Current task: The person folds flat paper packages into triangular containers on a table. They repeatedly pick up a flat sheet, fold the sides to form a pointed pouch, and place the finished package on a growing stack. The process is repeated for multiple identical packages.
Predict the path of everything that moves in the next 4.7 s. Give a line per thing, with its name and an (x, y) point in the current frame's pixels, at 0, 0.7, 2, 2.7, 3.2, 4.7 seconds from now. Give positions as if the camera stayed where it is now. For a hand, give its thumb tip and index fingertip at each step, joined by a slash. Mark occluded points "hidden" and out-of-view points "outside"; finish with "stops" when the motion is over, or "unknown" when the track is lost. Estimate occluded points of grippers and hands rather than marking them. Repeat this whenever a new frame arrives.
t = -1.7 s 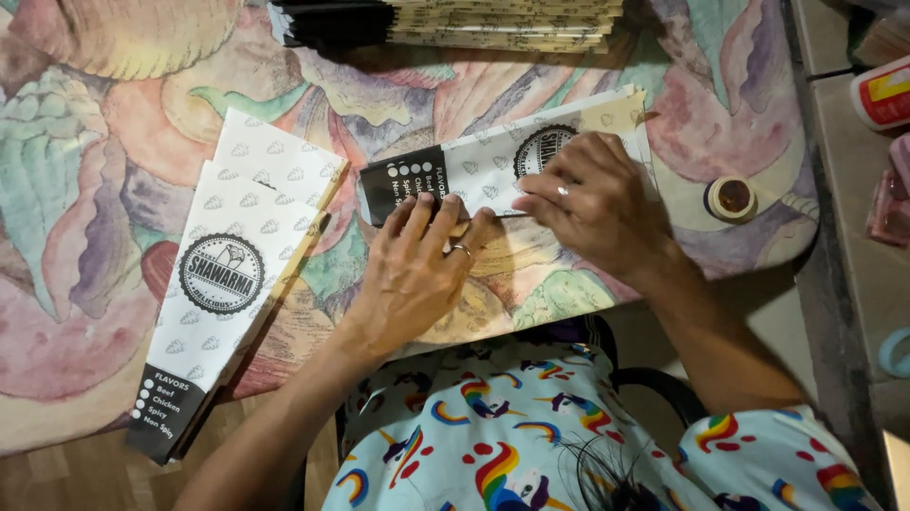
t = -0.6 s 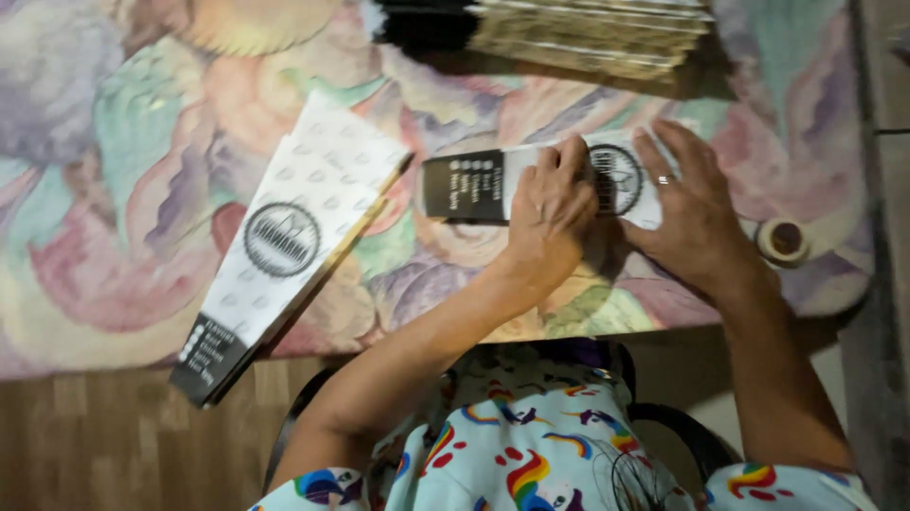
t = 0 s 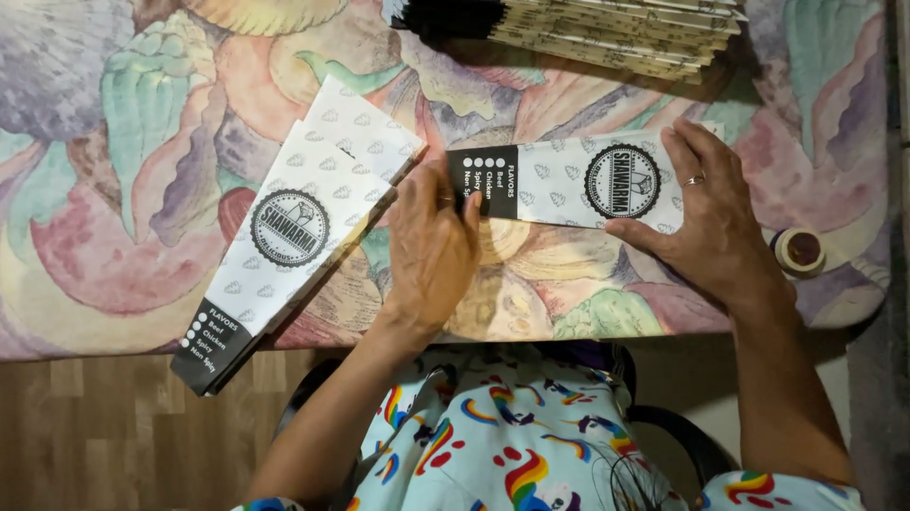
black-and-white shawarma paper wrapper: (365, 125) (365, 125) (365, 125) (346, 185) (519, 213) (576, 174)
black-and-white shawarma paper wrapper: (276, 254) (276, 254) (286, 238) (286, 259) (389, 257) (279, 233)
left hand: (479, 197)/(452, 195) (563, 213)/(527, 136) (386, 237)/(312, 163) (320, 288)/(268, 219) (390, 307)/(384, 220) (513, 201)/(513, 202)
right hand: (616, 228)/(667, 130) (621, 229)/(671, 133) (651, 222)/(715, 135) (679, 184)/(687, 145) (623, 197)/(627, 192) (636, 217)/(634, 215)

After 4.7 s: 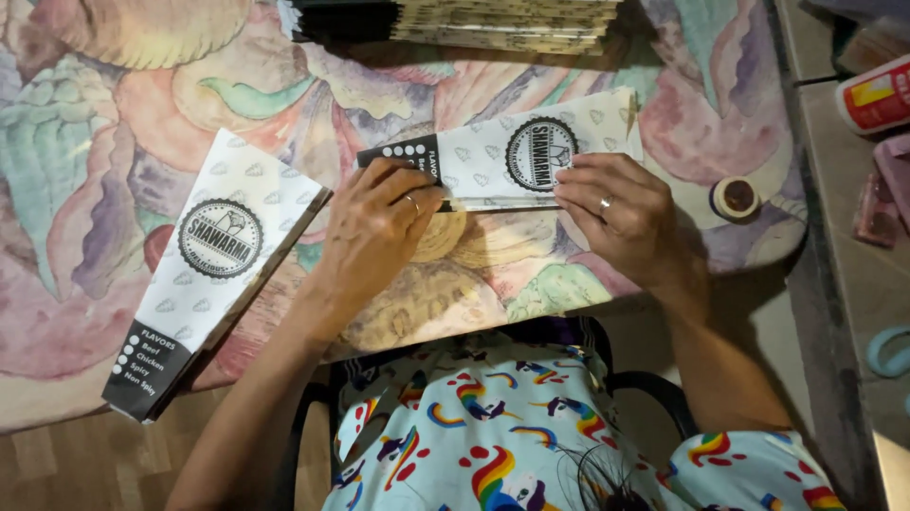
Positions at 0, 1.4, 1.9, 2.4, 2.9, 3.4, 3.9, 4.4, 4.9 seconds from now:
left hand: (436, 196)/(437, 198) (415, 197)/(426, 204) (420, 202)/(429, 208) (419, 204)/(427, 205) (425, 210)/(424, 203) (409, 216)/(434, 189) (415, 225)/(428, 219) (464, 263)/(449, 199) (487, 196)/(494, 179)
right hand: (555, 193)/(551, 191) (562, 194)/(563, 199) (561, 197)/(562, 199) (572, 194)/(573, 196) (578, 198)/(576, 191) (579, 194)/(579, 190) (551, 209)/(561, 196) (511, 198)/(511, 137) (540, 193)/(513, 121)

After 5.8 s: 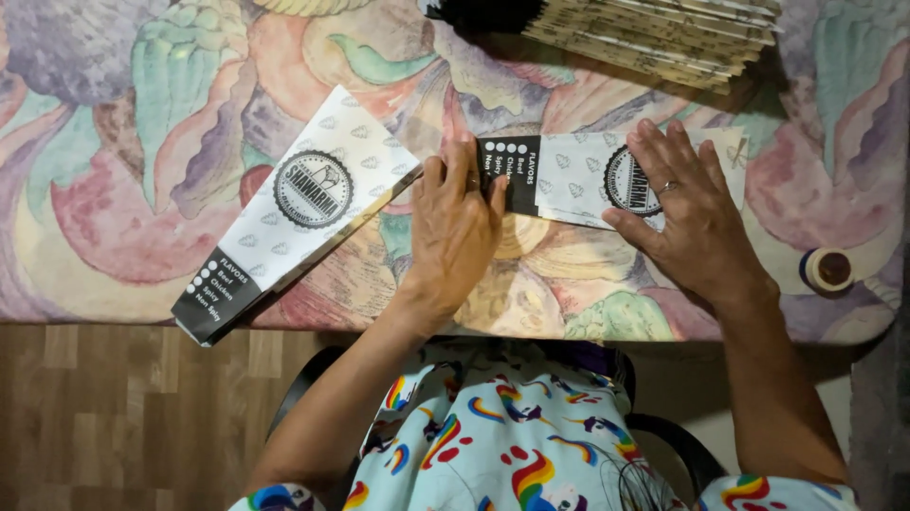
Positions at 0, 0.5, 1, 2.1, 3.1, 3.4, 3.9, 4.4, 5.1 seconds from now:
black-and-white shawarma paper wrapper: (590, 177) (610, 181) stops
black-and-white shawarma paper wrapper: (291, 214) (291, 214) (291, 214) (303, 207) (506, 217) (575, 272) (568, 269) (563, 268) (563, 277)
left hand: (503, 182)/(468, 148) (521, 182)/(466, 136) (505, 188)/(530, 147) (340, 268)/(257, 165) (462, 270)/(466, 181) (508, 298)/(509, 276) (482, 304)/(489, 302) (479, 304)/(484, 299) (487, 303)/(483, 299)
right hand: (611, 218)/(633, 136) (600, 219)/(680, 124) (657, 190)/(743, 113) (697, 222)/(704, 183) (616, 219)/(648, 163) (680, 289)/(709, 252) (651, 325)/(648, 315) (646, 317)/(643, 310) (654, 321)/(634, 328)

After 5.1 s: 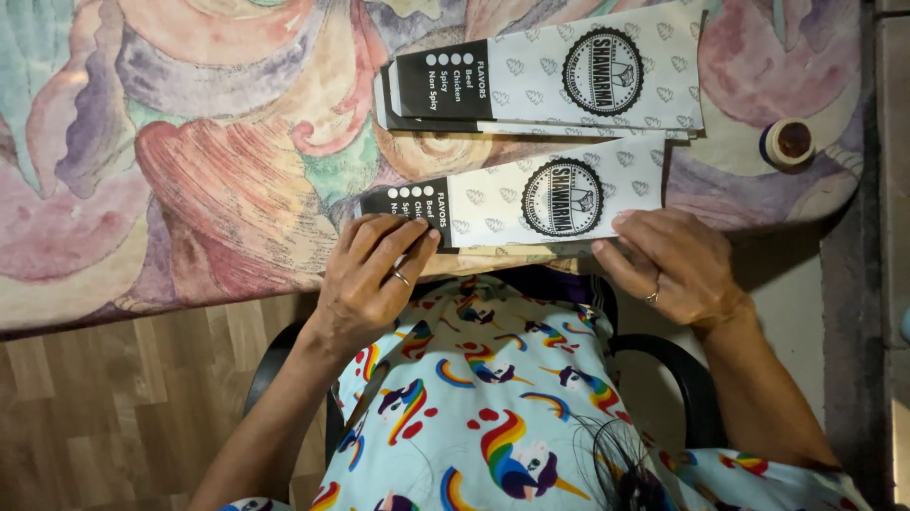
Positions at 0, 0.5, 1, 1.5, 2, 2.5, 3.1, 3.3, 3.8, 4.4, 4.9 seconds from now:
left hand: (436, 243)/(432, 240) (430, 243)/(429, 243) (437, 241)/(431, 245) (437, 243)/(430, 248) (441, 242)/(433, 249) (437, 249)/(436, 246) (470, 265)/(475, 248) (468, 273)/(471, 253) (437, 256)/(440, 244) (393, 261)/(352, 151) (395, 255)/(384, 173)
right hand: (619, 233)/(600, 245) (608, 248)/(594, 252) (618, 263)/(605, 255) (619, 264)/(599, 251) (608, 243)/(608, 250) (605, 252)/(605, 248) (600, 255)/(588, 246) (597, 255)/(582, 249) (600, 257)/(586, 252) (644, 212)/(670, 169) (635, 214)/(670, 159)

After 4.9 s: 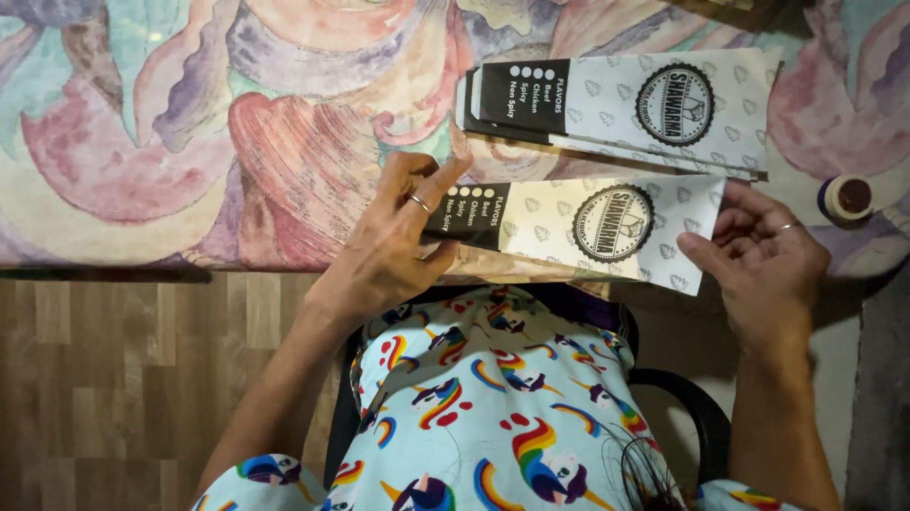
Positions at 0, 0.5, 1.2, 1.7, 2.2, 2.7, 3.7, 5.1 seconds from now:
black-and-white shawarma paper wrapper: (569, 221) (606, 177) (610, 188) (629, 212) (628, 220) (589, 213) (600, 206) (598, 205)
left hand: (454, 240)/(464, 159) (471, 184)/(443, 117) (434, 167)/(440, 122) (457, 191)/(473, 171) (463, 200)/(481, 178) (432, 186)/(440, 171) (504, 240)/(507, 238) (500, 234)/(502, 238)
right hand: (684, 237)/(726, 190) (729, 216)/(762, 200) (720, 225)/(768, 198) (737, 228)/(784, 198) (742, 226)/(780, 191) (739, 208)/(779, 180) (654, 249)/(654, 247) (672, 251)/(667, 254)

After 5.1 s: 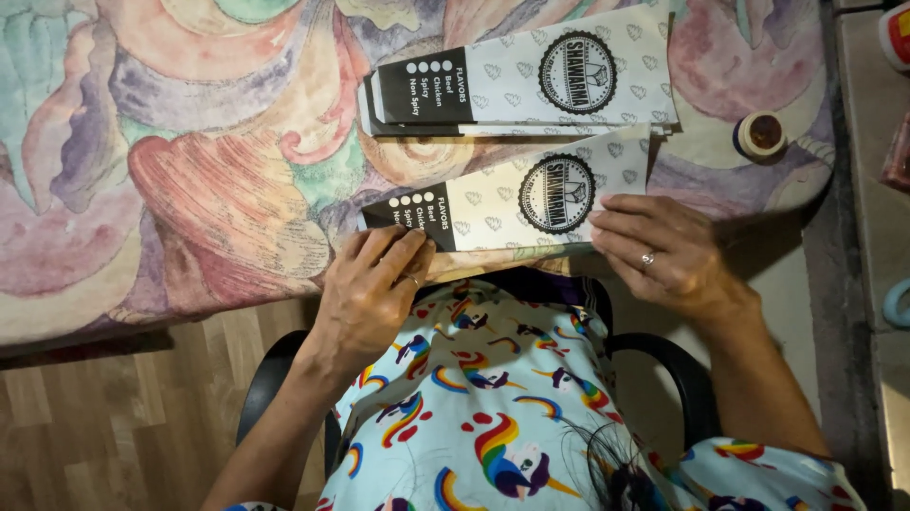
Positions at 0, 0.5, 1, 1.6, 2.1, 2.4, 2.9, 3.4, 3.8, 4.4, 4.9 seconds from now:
black-and-white shawarma paper wrapper: (525, 78) (525, 78) (525, 78) (525, 78) (525, 78) (525, 78) (525, 78) (499, 86) (528, 30) stops
black-and-white shawarma paper wrapper: (512, 204) (510, 206) (490, 193) (489, 197) (487, 202) (483, 202) (486, 198) (484, 200) (486, 199) (477, 202) (445, 213)
stack of folded shawarma wrappers: (522, 89) (522, 89) (522, 89) (522, 89) (522, 89) (522, 89) (522, 89) (504, 91) (528, 40) stops
glue stick: (759, 135) (759, 135) (759, 135) (759, 135) (759, 135) (759, 135) (759, 135) (759, 135) (723, 138) (665, 144) (363, 191)
left hand: (421, 251)/(426, 254) (416, 261)/(432, 241) (406, 238)/(403, 231) (411, 243)/(412, 241) (433, 262)/(428, 232) (427, 280)/(422, 233) (461, 272)/(478, 234) (443, 269)/(474, 235) (451, 267)/(474, 233) (441, 261)/(460, 234) (431, 272)/(457, 243)
right hand: (593, 236)/(589, 240) (600, 245)/(594, 235) (583, 242)/(578, 234) (592, 249)/(589, 242) (594, 254)/(566, 246) (594, 253)/(567, 245) (576, 154)/(582, 146) (493, 130)/(440, 36) (607, 59)/(636, 63) (615, 155)/(611, 124) (381, 209)/(350, 182)

